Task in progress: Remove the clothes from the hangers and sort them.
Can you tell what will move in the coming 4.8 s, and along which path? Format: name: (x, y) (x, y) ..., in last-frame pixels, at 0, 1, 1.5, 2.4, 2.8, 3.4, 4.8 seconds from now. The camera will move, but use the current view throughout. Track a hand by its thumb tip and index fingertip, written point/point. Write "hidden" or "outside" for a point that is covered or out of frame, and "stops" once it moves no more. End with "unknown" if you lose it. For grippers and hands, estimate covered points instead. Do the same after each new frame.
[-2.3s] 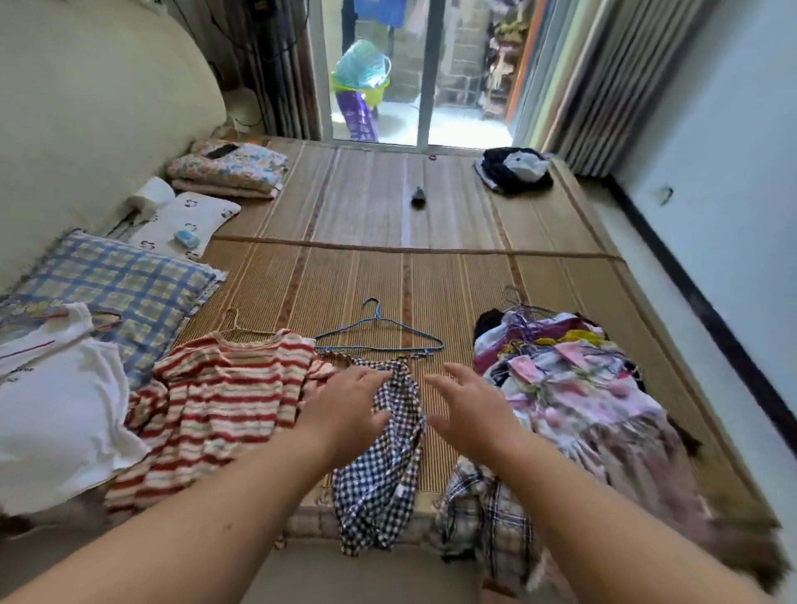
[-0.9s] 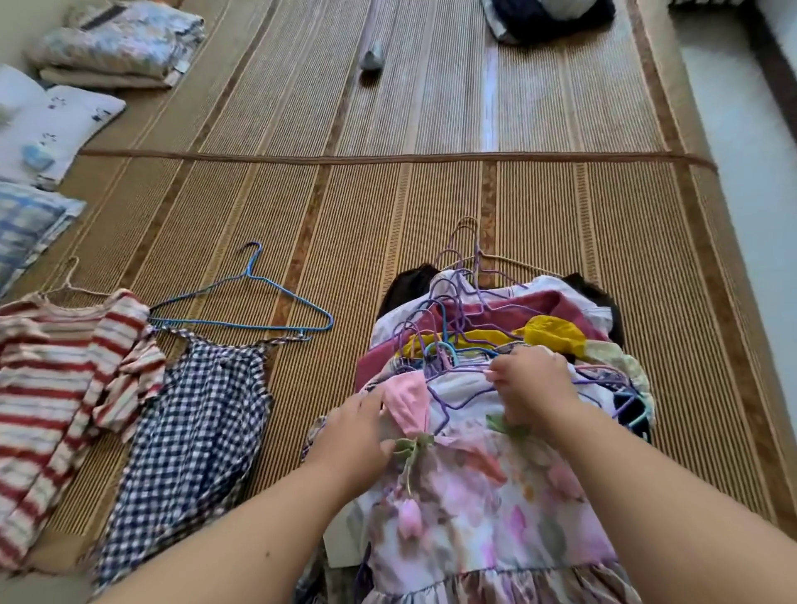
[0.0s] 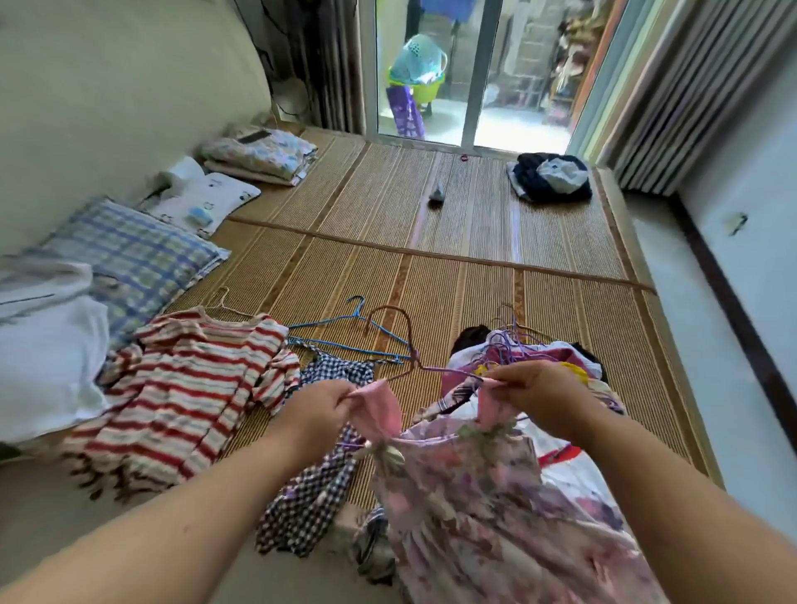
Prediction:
pink floral dress on hanger: (486, 517) (302, 394) (336, 406) (321, 422) stops
white red-trimmed cartoon camisole on hanger: (579, 479) (579, 479) (579, 479) (579, 479) (579, 479) (559, 525) (257, 391)
left hand: (358, 392)/(350, 416) (261, 284)/(255, 297) (313, 311)/(316, 316) (382, 397)/(389, 371) (473, 467)/(475, 438) (482, 459)/(489, 464) (38, 236)/(53, 208)
right hand: (491, 389)/(480, 378) (360, 291)/(354, 295) (387, 323)/(382, 323) (419, 400)/(421, 369) (545, 460)/(551, 429) (558, 408)/(552, 388) (304, 183)/(279, 181)

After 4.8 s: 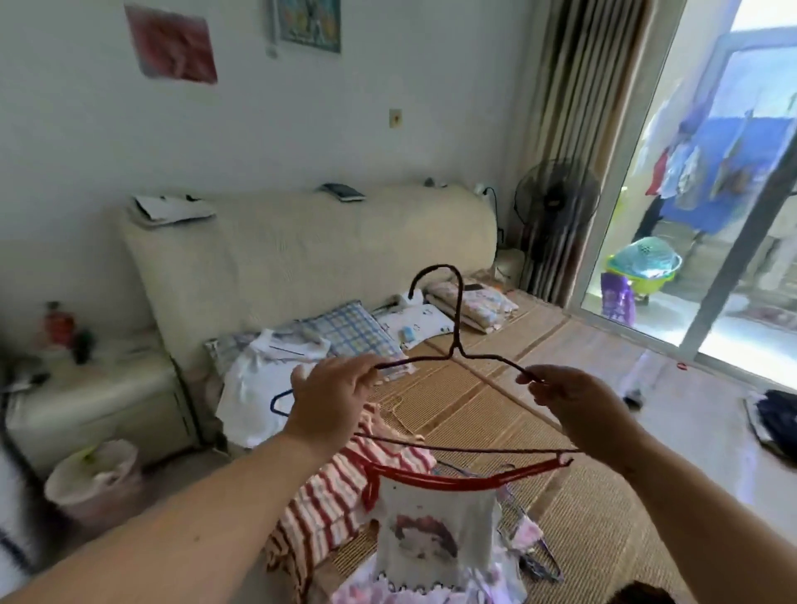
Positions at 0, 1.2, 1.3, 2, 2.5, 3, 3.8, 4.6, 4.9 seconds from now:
white red-trimmed cartoon camisole on hanger: (430, 529) (248, 335) (257, 341) (280, 381) (269, 392) stops
left hand: (373, 368)/(385, 355) (241, 280)/(247, 283) (252, 288)/(257, 291) (273, 326)/(276, 327) (273, 315)/(274, 305) (256, 392)/(274, 372) outside outside outside
right hand: (530, 389)/(512, 382) (306, 295)/(306, 296) (312, 305)/(311, 306) (315, 336)/(314, 330) (299, 331)/(304, 316) (298, 413)/(312, 387) outside outside outside

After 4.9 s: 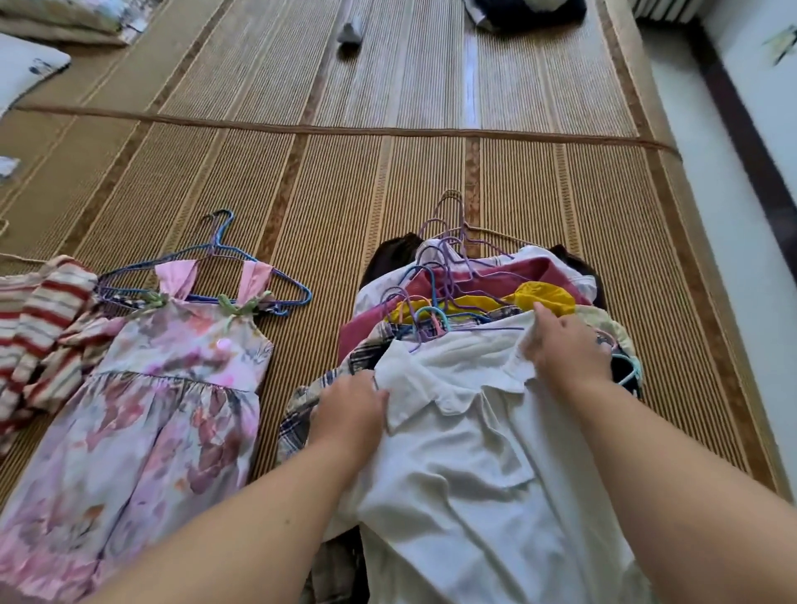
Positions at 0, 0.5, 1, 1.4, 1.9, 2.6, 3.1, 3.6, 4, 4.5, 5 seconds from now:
white collared shirt on hanger: (479, 479) (503, 490) outside hidden hidden outside outside outside stops
left hand: (381, 383)/(374, 387) (394, 387)/(397, 403) unknown
right hand: (540, 346)/(536, 307) (597, 351)/(589, 341) unknown

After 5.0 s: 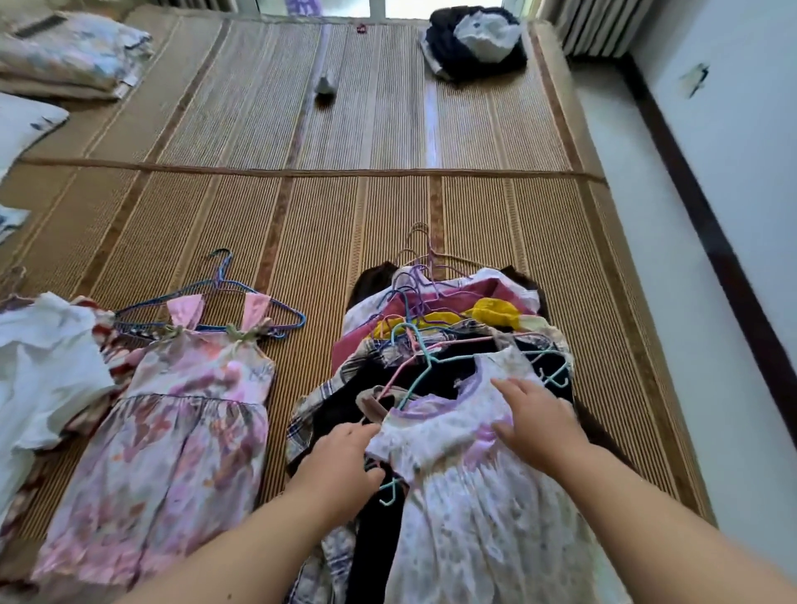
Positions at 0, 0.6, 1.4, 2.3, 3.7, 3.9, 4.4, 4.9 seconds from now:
white dress with purple bow on hanger: (486, 498) (484, 483) outside (184, 429) (170, 422) stops
taupe tank top on pink hanger: hidden hidden outside outside outside outside (493, 467) (491, 551)
left hand: (385, 464)/(378, 417) (389, 433)/(377, 396) outside (66, 331)/(80, 343) (346, 544)/(361, 481) (392, 506)/(391, 449) (383, 417)/(372, 390) (292, 420)/(296, 438)
right hand: (490, 418)/(492, 372) (481, 361)/(473, 358) (116, 506)/(115, 491) (208, 317)/(204, 321) (435, 522)/(427, 455) (480, 468)/(477, 417) (494, 341)/(500, 335) (512, 376)/(517, 382)

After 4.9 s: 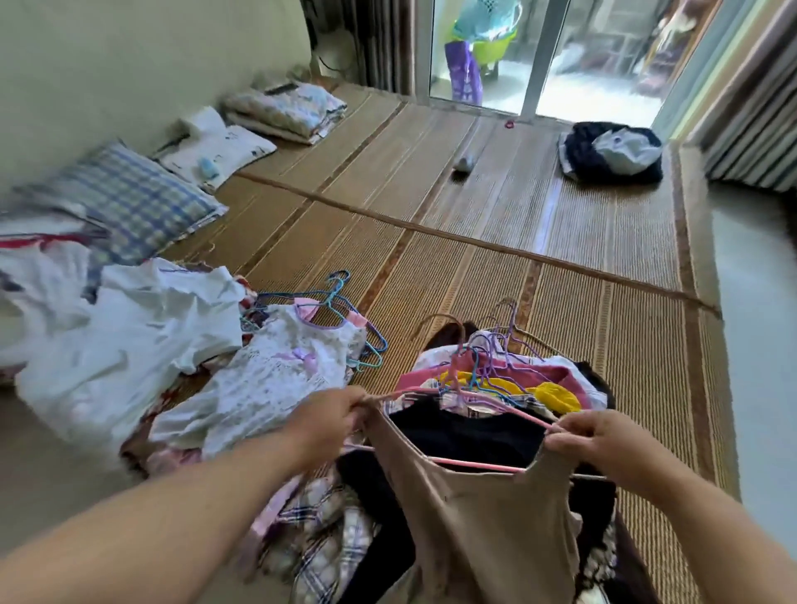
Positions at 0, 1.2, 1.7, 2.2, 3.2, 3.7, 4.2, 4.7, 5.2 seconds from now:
taupe tank top on pink hanger: (479, 529) outside outside outside (2, 256) stops
left hand: (364, 410)/(364, 423) outside outside outside outside/(4, 191) outside/(23, 217) outside (250, 500)/(311, 473) (425, 437)/(447, 402)
right hand: (544, 445)/(547, 450) outside outside outside (34, 199)/(48, 184) (3, 272)/(41, 250) outside outside/(319, 573) (505, 499)/(518, 457)

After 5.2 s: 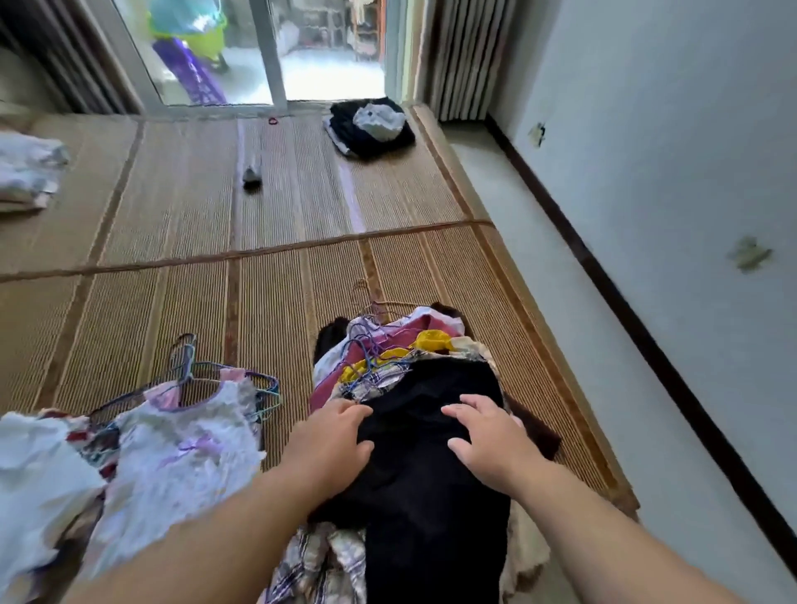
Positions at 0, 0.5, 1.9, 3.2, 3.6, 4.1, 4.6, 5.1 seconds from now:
black T-shirt on hanger: (423, 479) (423, 479) (403, 495) outside outside outside outside outside
left hand: (374, 433)/(373, 396) (371, 433)/(352, 402) (253, 468)/(273, 485) outside outside outside outside outside
right hand: (449, 434)/(441, 400) (437, 376)/(421, 367) (423, 361)/(404, 361) outside outside outside outside outside/(105, 580)

